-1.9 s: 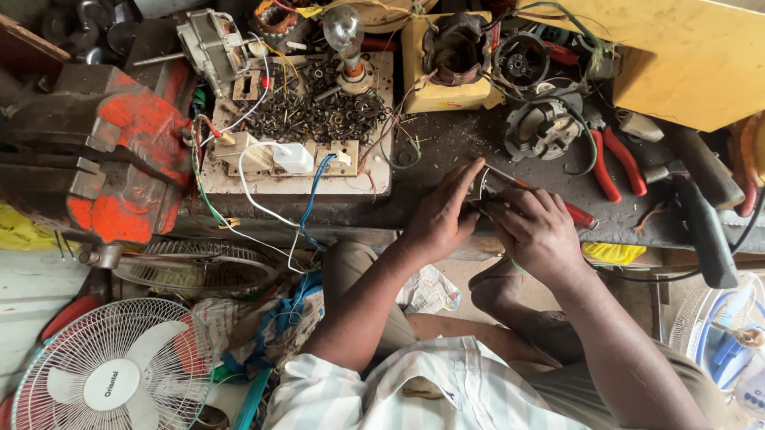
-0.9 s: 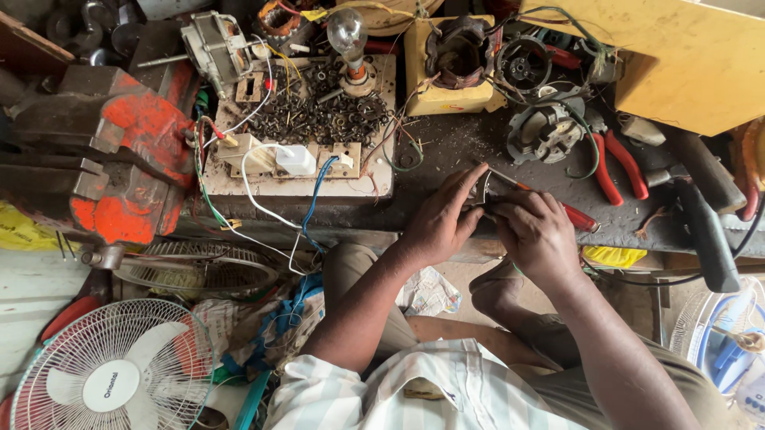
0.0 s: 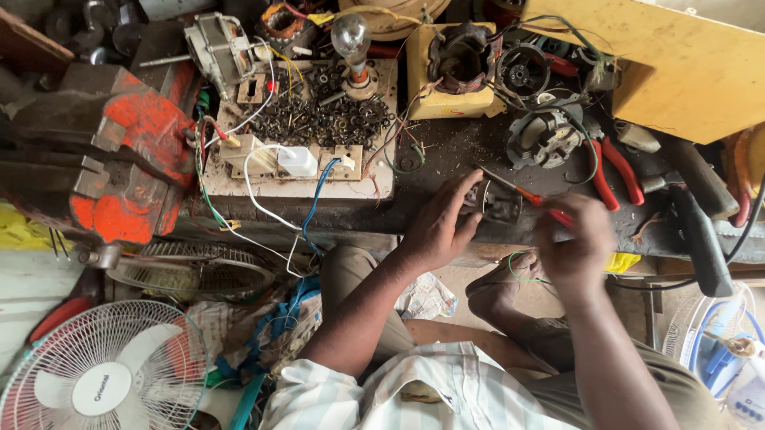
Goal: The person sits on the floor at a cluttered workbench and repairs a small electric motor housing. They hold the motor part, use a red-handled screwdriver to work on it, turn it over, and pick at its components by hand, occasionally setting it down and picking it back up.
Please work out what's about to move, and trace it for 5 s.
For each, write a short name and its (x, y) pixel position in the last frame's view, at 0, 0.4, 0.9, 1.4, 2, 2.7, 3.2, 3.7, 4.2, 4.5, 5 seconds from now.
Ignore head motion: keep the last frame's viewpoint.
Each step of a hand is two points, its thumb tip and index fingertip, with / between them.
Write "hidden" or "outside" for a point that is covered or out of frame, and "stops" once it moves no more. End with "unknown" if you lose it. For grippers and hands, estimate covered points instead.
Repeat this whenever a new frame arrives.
small metal motor housing: (496, 201) (484, 191) (487, 194) (442, 167) (468, 201) (468, 216) (445, 199) (447, 213) (441, 209) (441, 207) (457, 209)
red-handled screwdriver: (534, 199) (534, 199) (554, 198) (674, 249) (586, 295) (550, 275) (556, 284) (576, 280) (575, 278) (576, 279) (570, 274)
left hand: (477, 217)/(475, 169) (468, 208)/(462, 172) (469, 205)/(465, 170) (435, 181)/(419, 143) (470, 195)/(471, 171) (473, 249)/(467, 187) (443, 200)/(459, 170) (446, 224)/(465, 195) (442, 218)/(459, 193) (442, 217)/(457, 193) (463, 191)/(469, 187)
right hand: (536, 214)/(544, 210) (512, 221)/(527, 202) (557, 217)/(569, 199) (622, 264)/(646, 266) (551, 316)/(568, 316) (509, 294)/(521, 287) (511, 311)/(516, 291) (505, 301)/(514, 281) (498, 295)/(505, 273) (495, 296)/(504, 272) (493, 282)/(500, 268)

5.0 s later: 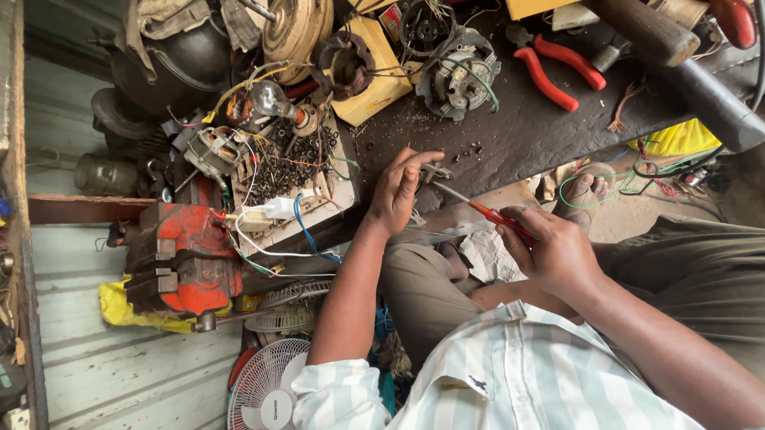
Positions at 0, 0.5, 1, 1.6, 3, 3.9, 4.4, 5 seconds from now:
small metal motor housing: (427, 183) (428, 183) (433, 177) (455, 177) stops
red-handled screwdriver: (488, 214) (487, 210) (488, 191) (456, 148) (453, 161) (466, 162) (447, 166) (451, 168)
left hand: (412, 168)/(438, 154) (421, 162)/(442, 155) (424, 154)/(428, 141) (441, 156)/(442, 140) stops
right hand: (502, 232)/(505, 216) (504, 235)/(501, 212) (499, 210)/(526, 172) (458, 142)/(460, 100) (480, 158)/(458, 127) (487, 181)/(471, 126) (468, 192)/(450, 138) (476, 183)/(455, 131)

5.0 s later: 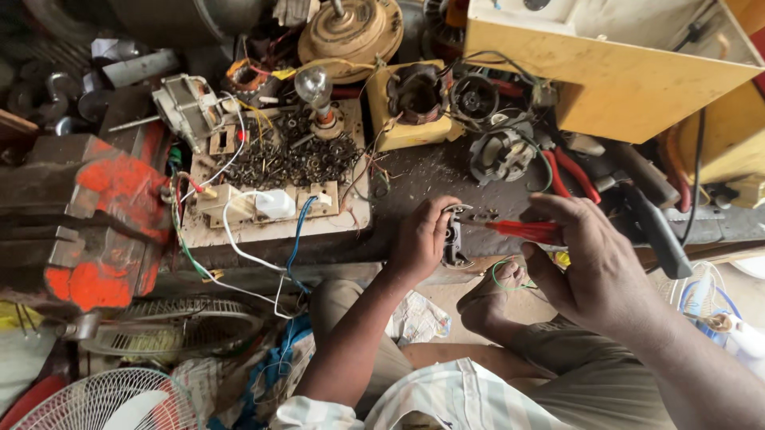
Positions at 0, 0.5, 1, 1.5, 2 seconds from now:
right hand: (528, 249)/(540, 200) (541, 255)/(540, 216) (538, 248)/(543, 205) (537, 247)/(541, 208) (550, 243)/(557, 206)

